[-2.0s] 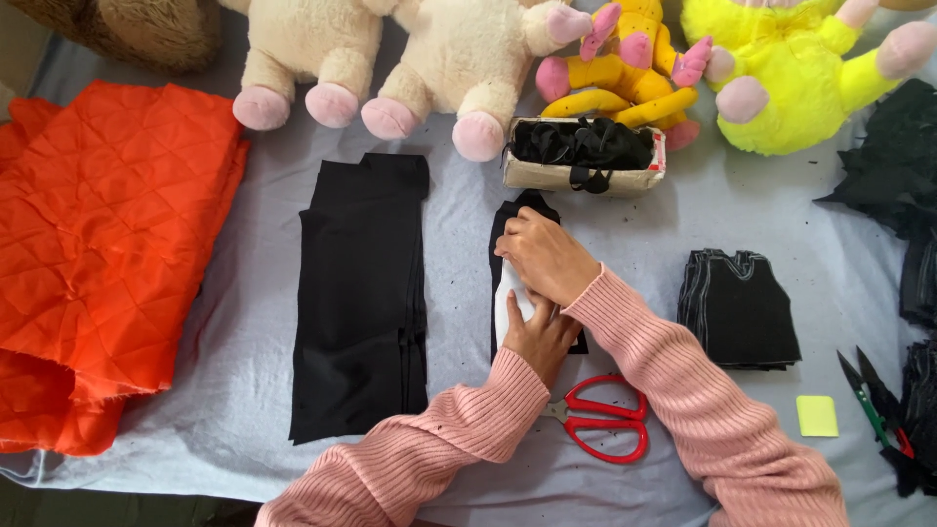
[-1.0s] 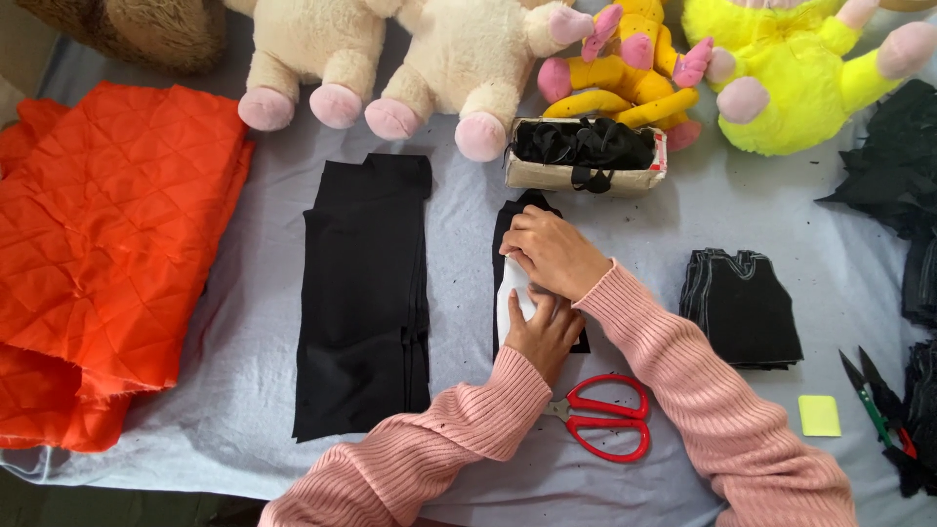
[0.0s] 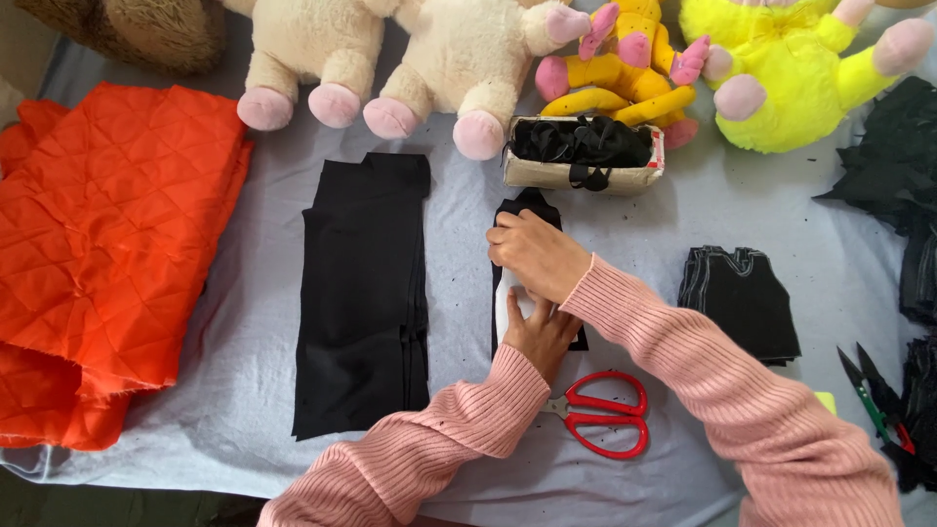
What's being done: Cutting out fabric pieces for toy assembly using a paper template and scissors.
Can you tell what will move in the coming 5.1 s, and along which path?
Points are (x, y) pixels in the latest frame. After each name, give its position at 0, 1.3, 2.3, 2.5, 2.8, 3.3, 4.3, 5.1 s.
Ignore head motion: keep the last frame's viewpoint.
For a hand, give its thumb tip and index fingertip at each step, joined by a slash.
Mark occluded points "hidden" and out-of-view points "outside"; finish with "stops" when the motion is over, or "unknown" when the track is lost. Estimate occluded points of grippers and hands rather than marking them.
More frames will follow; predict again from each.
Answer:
white paper template: (512, 297) (508, 304) (538, 292) (538, 295) (540, 298) stops
left hand: (565, 325)/(580, 308) (566, 324)/(582, 307) (549, 323)/(566, 294) (530, 329)/(564, 309) (523, 331)/(560, 316) (530, 325)/(558, 322) (532, 328)/(558, 330) (530, 327)/(559, 333)
right hand: (495, 246)/(499, 255) (500, 273)/(506, 280) (579, 277)/(576, 277) (584, 287)/(580, 286) (587, 312)/(584, 308) (586, 291)/(581, 288) (594, 320)/(590, 318) (587, 305)/(586, 303)

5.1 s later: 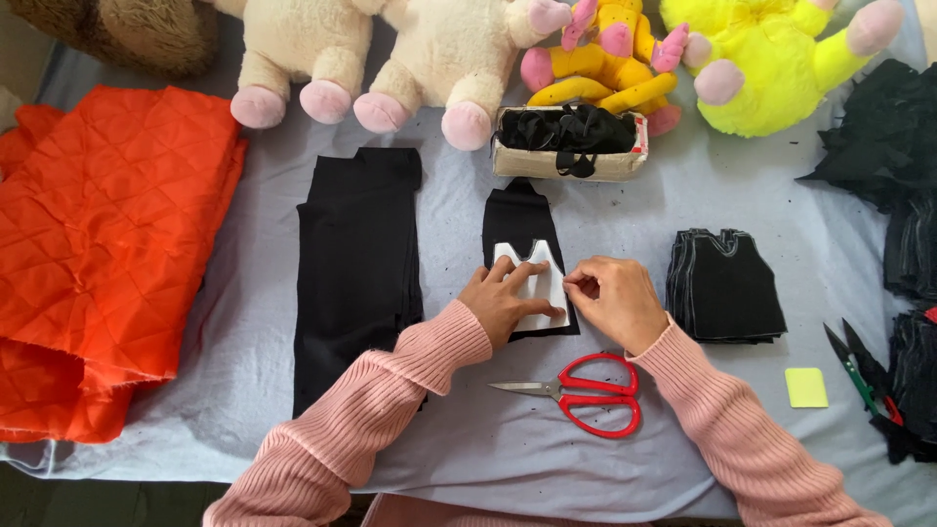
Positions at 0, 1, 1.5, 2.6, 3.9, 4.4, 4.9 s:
left hand: (517, 310)/(545, 315) (521, 311)/(547, 316) (504, 321)/(532, 313) (500, 316)/(542, 316) (498, 302)/(541, 310) stops
right hand: (572, 286)/(571, 285) (570, 331)/(569, 334) (517, 330)/(513, 336) (587, 328)/(590, 333) (552, 331)/(545, 334) (505, 335)/(505, 337) (501, 333)/(500, 335)

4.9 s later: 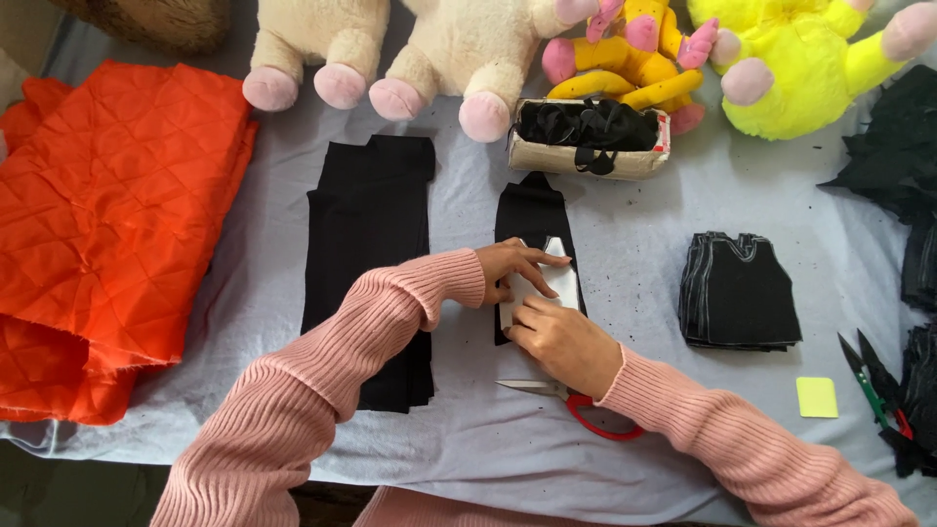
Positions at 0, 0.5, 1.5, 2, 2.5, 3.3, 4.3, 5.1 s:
white paper template: (536, 284) (539, 286) (537, 280) (522, 296) (533, 265) (532, 258) (520, 299) (522, 304)
small pale yellow chalk: hidden hidden (534, 300) (521, 262) hidden hidden hidden hidden
left hand: (508, 294)/(555, 297) (510, 297)/(556, 297) (547, 315)/(546, 314) (576, 327)/(563, 310) (583, 324)/(574, 331) (584, 326)/(571, 315) (574, 339)/(572, 310) (565, 347)/(566, 326)
right hand: (517, 330)/(516, 332) (528, 329)/(528, 334) (538, 298)/(538, 298) (513, 265)/(506, 272) (506, 306)/(503, 316) (486, 309)/(500, 323) (473, 257)/(496, 267) (475, 275)/(498, 293)

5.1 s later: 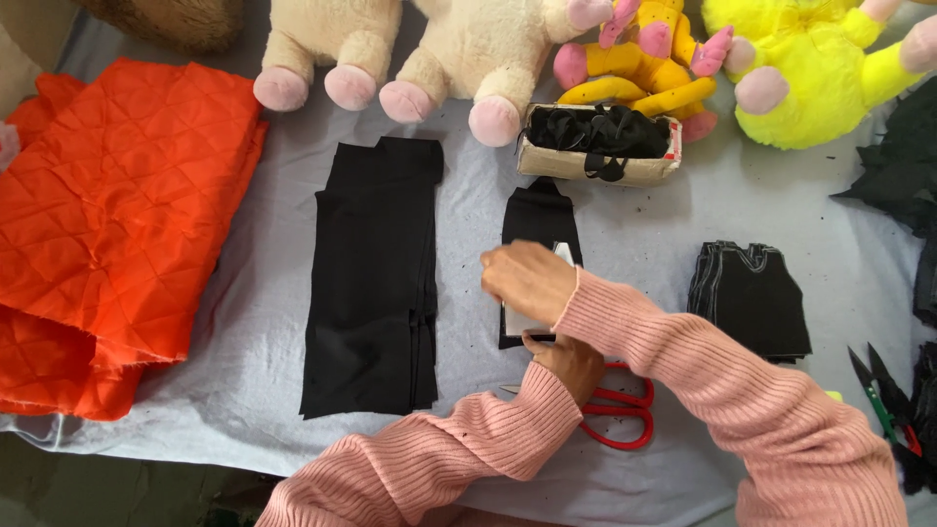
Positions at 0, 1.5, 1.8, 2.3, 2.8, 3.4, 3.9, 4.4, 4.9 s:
white paper template: (530, 310) (523, 307) (541, 292) (477, 218) (471, 225) stops
small black fabric piece: (540, 233) (540, 233) (540, 233) (540, 233) (569, 265) (555, 251) (573, 262) (581, 270) (576, 271)
red-handled scissors: (599, 404) (599, 404) (599, 404) (599, 404) (593, 403) (616, 333) (636, 289) (655, 299) (647, 307)
left hand: (573, 354)/(573, 334) (585, 350)/(574, 321) (551, 375)/(562, 322) (507, 267)/(487, 236) (541, 254)/(527, 232) (547, 257)/(539, 207) (535, 259)/(536, 210) (545, 272)/(566, 247) (556, 269)/(563, 240)
right hand: (484, 281)/(507, 300) (509, 240)/(516, 258) (577, 252)/(584, 258) (624, 298)/(626, 281) (609, 415)/(608, 380) (615, 362)/(619, 323) (607, 301)/(599, 265) (588, 307)/(611, 292) (586, 308)/(608, 298)

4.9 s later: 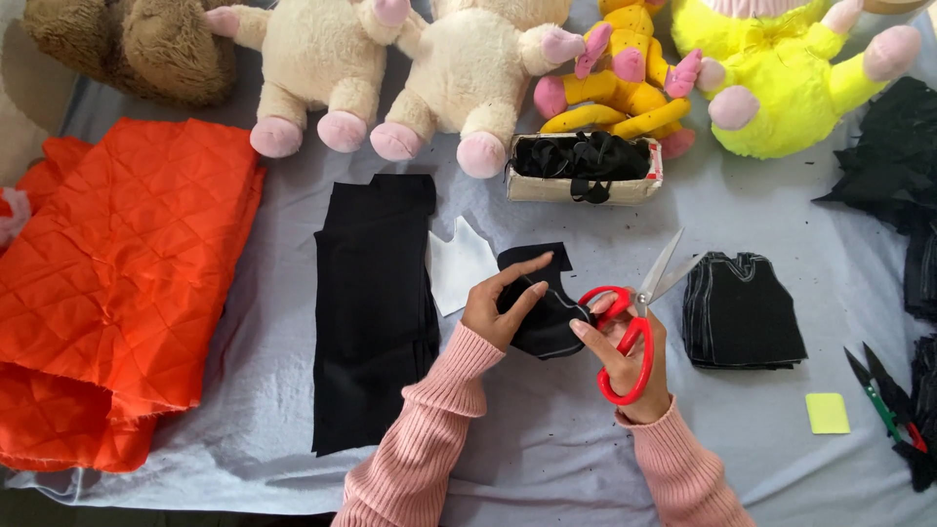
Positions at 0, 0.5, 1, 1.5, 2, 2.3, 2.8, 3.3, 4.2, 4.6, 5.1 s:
small black fabric piece: (545, 305) (537, 313) (544, 299) (528, 286) (505, 275) (496, 271) (501, 266) (501, 266) (499, 264) (498, 260) (493, 255)
red-handled scissors: (634, 319) (642, 318) (639, 318) (634, 327) (588, 339) (577, 355) (576, 351) stops
left hand: (542, 288)/(548, 259) (548, 301)/(541, 250) (544, 303)/(536, 240) (531, 282)/(542, 262) (529, 291)/(505, 238) (522, 294)/(493, 226) stops
right hand: (574, 324)/(596, 313) (583, 323)/(601, 312) (584, 323)/(605, 309) (578, 329)/(594, 317) (577, 352)/(546, 334) (577, 377)/(539, 350) (576, 369)/(540, 353) (569, 367)/(550, 363) (562, 362)/(555, 366) stops

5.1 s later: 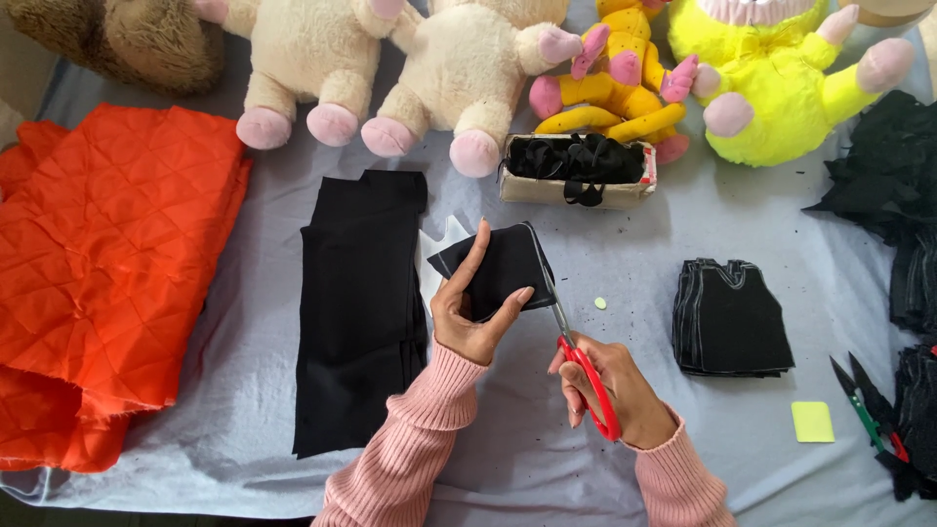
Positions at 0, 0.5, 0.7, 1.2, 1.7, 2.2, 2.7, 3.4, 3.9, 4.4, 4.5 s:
small black fabric piece: (502, 268) (502, 268) (502, 266) (500, 265) (503, 264) (512, 271) (513, 272) (513, 272) (513, 272) (518, 273) (524, 274)
left hand: (527, 300)/(488, 227) (528, 301)/(487, 228) (527, 300)/(488, 226) (527, 299)/(486, 225) (528, 300)/(487, 225) (540, 311)/(506, 231) (543, 313)/(509, 233) (541, 313)/(506, 234) (541, 313)/(506, 234) (548, 315)/(512, 235) (551, 321)/(520, 239)

